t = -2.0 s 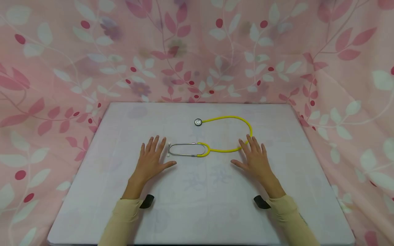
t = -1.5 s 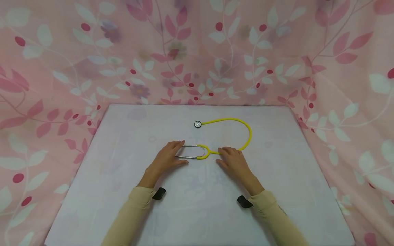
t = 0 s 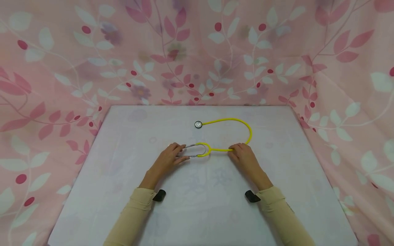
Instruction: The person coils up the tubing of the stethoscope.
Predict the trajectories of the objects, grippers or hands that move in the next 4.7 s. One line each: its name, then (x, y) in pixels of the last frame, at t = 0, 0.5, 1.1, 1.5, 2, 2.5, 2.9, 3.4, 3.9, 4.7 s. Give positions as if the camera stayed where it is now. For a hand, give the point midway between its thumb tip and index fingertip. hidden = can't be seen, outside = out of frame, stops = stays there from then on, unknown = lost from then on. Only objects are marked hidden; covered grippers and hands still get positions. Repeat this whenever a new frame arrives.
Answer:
yellow stethoscope: (210, 149) (209, 144) (206, 148) (210, 149) (205, 152) (205, 153) (206, 154) (208, 154) (204, 146) (200, 148)
left hand: (185, 154) (184, 149) (185, 149) (190, 153) (196, 157) (196, 156) (196, 157) (196, 158) (191, 148) (188, 149)
right hand: (228, 151) (223, 160) (196, 167) (194, 164) (196, 155) (197, 149) (199, 148) (203, 146) (204, 155) (198, 162)

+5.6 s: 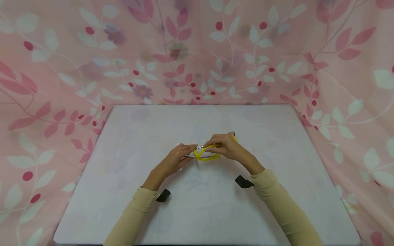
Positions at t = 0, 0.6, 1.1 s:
yellow stethoscope: (204, 152) (206, 154) (211, 160)
left hand: (194, 153) (199, 156) (202, 158)

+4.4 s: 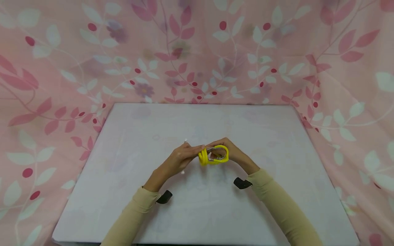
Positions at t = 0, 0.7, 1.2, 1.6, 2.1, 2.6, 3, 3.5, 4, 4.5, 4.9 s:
yellow stethoscope: (206, 156) (201, 147) (198, 143) (196, 143) (199, 150) (199, 154) (199, 154) (201, 157) (200, 154) stops
left hand: (199, 153) (194, 145) (191, 142) (189, 142) (193, 148) (194, 151) (194, 152) (196, 154) stops
right hand: (206, 151) (202, 156) (202, 161) (201, 162) (205, 156) (207, 149) (209, 155) (212, 160) stops

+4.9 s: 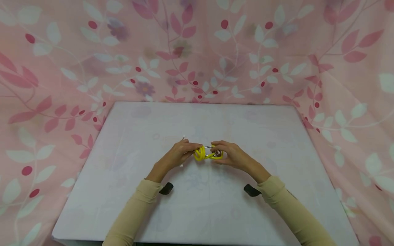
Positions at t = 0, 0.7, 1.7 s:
yellow stethoscope: (201, 153) (202, 152) (205, 146)
left hand: (198, 150) (198, 149) (193, 142)
right hand: (212, 158) (213, 156) (214, 150)

